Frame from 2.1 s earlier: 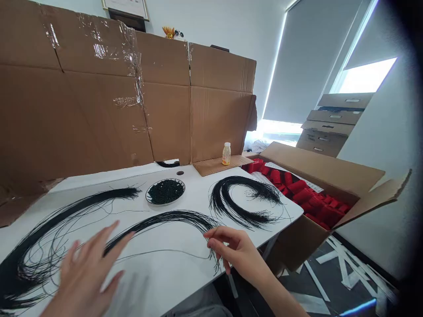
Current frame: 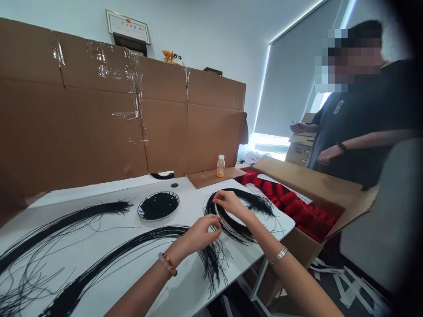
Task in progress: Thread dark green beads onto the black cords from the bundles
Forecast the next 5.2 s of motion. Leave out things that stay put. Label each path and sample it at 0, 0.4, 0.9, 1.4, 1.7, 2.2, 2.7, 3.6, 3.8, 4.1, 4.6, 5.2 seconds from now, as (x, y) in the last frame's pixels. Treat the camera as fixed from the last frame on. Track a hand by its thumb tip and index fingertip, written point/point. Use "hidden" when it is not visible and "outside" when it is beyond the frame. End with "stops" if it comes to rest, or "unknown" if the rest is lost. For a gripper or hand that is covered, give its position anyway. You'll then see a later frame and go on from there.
short black threading cord: (219, 230) (216, 228) (212, 225) (207, 221) (187, 247) (187, 262) (184, 267) (184, 204) (180, 195) (175, 197) (171, 221) (164, 261)
long black cord: (217, 210) (219, 209) (225, 213) (238, 220) (173, 288) (174, 276) (174, 286) (119, 190) (111, 187) (108, 188) outside (174, 307)
left hand: (221, 231)/(222, 234) (233, 221)/(231, 218) (233, 220)/(232, 218) (208, 208)/(209, 214) (187, 239)/(183, 245) (189, 251)/(187, 258) (188, 256)/(185, 267) unknown
right hand: (210, 201)/(210, 196) (211, 204)/(210, 201) (315, 212)/(301, 204) (273, 232)/(264, 229) (185, 246)/(186, 232) (185, 257)/(190, 244) (181, 263)/(186, 248) (188, 207)/(197, 222) (183, 195)/(186, 210) (182, 196)/(176, 208) outside (162, 262)/(165, 278)

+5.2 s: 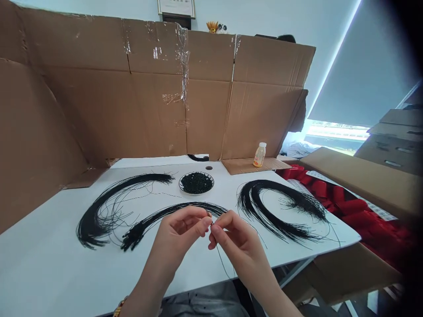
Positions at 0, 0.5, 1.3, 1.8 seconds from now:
short black threading cord: (212, 224) (221, 224) (301, 231) (289, 227)
long black cord: (223, 262) (237, 262) hidden hidden
left hand: (212, 217)/(210, 219) (220, 223)/(221, 228) (198, 185)/(197, 181) unknown
right hand: (212, 224)/(213, 238) (220, 226)/(221, 235) (301, 232)/(302, 246) (288, 225)/(291, 239)

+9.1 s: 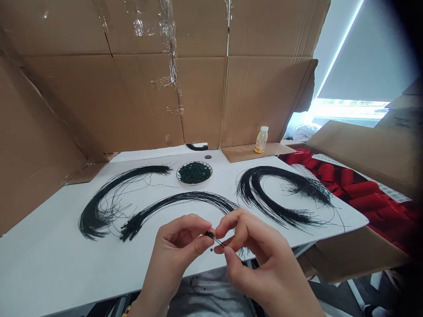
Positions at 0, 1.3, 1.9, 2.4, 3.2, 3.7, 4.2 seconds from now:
short black threading cord: (219, 242) (216, 241) (215, 234) (217, 231) (219, 239) stops
dark green bead: (210, 235) (214, 238) (216, 234) (219, 231) (226, 242) stops
left hand: (215, 236)/(208, 229) (222, 241)/(211, 230) (219, 234)/(214, 231) (224, 232)/(217, 228) (209, 234)/(210, 229) (213, 238)/(208, 236) (215, 239)/(210, 237)
right hand: (226, 253)/(246, 264) (218, 243)/(230, 255) (217, 234)/(229, 249) (219, 230)/(228, 248) (221, 242)/(240, 259) (219, 255)/(242, 263) (222, 253)/(244, 261)

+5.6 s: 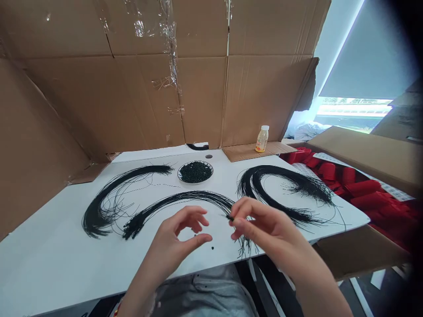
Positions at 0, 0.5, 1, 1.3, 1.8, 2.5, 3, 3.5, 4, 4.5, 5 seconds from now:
short black threading cord: (229, 217) (254, 207) (254, 207) (253, 208) (219, 219) (213, 238) (214, 243) (213, 242) (214, 244) (214, 241) (213, 244)
long black cord: (254, 251) (267, 243) (269, 245) (269, 244) (251, 252) hidden hidden hidden hidden hidden hidden
dark green bead: (232, 219) (256, 208) (256, 209) (256, 209) (225, 221) (220, 240) (221, 246) (221, 245) (220, 247) (220, 244) (218, 244)
dark green bead: (229, 217) (254, 207) (254, 207) (253, 208) (222, 219) (217, 239) (217, 244) (217, 244) (217, 245) (216, 242) (214, 244)
dark green bead: (213, 248) (211, 245) (196, 236) (195, 235) (199, 229) (205, 235) (207, 240) (207, 239) (208, 239) (210, 240) (210, 244)
left hand: (212, 239)/(208, 219) (210, 247)/(216, 249) (188, 230)/(192, 230) (193, 235)/(199, 236) (198, 226)/(199, 234) (207, 225)/(210, 244) (208, 230)/(211, 247) (209, 227)/(210, 246) (209, 229)/(211, 246) (211, 229)/(209, 247) (210, 233)/(209, 250)
right hand: (232, 220)/(238, 234) (256, 207)/(262, 222) (256, 207)/(263, 225) (255, 208)/(263, 224) (224, 221)/(232, 231) (216, 245)/(232, 252) (218, 252)/(233, 257) (219, 251)/(234, 256) (221, 255)/(236, 258) (220, 252)/(234, 254) (219, 250)/(230, 253)

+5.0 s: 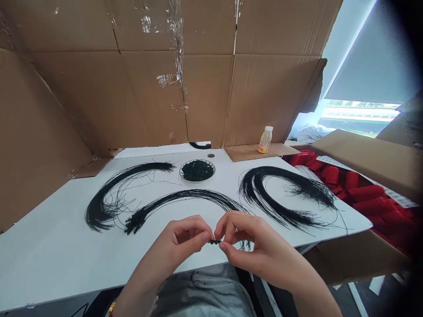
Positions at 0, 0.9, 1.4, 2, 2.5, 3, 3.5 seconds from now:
short black threading cord: (215, 241) (210, 216) (205, 220) (209, 220) (211, 223) (210, 228) (209, 228)
dark green bead: (220, 241) (214, 219) (215, 224) hidden hidden hidden hidden
dark green bead: (216, 241) (210, 216) (211, 223) hidden hidden hidden hidden
dark green bead: (212, 241) (206, 215) (207, 220) hidden hidden hidden hidden
left hand: (213, 230)/(211, 247) (209, 215)/(213, 227) (204, 217)/(206, 221) (207, 219)/(209, 221) (202, 220)/(199, 217) (204, 222)/(198, 219) (201, 221)/(195, 218)
right hand: (221, 247)/(232, 251) (210, 220)/(216, 227) (207, 226)/(211, 219) (209, 218)/(215, 225) (212, 220)/(218, 230) (209, 232)/(217, 237) (210, 234)/(216, 241)

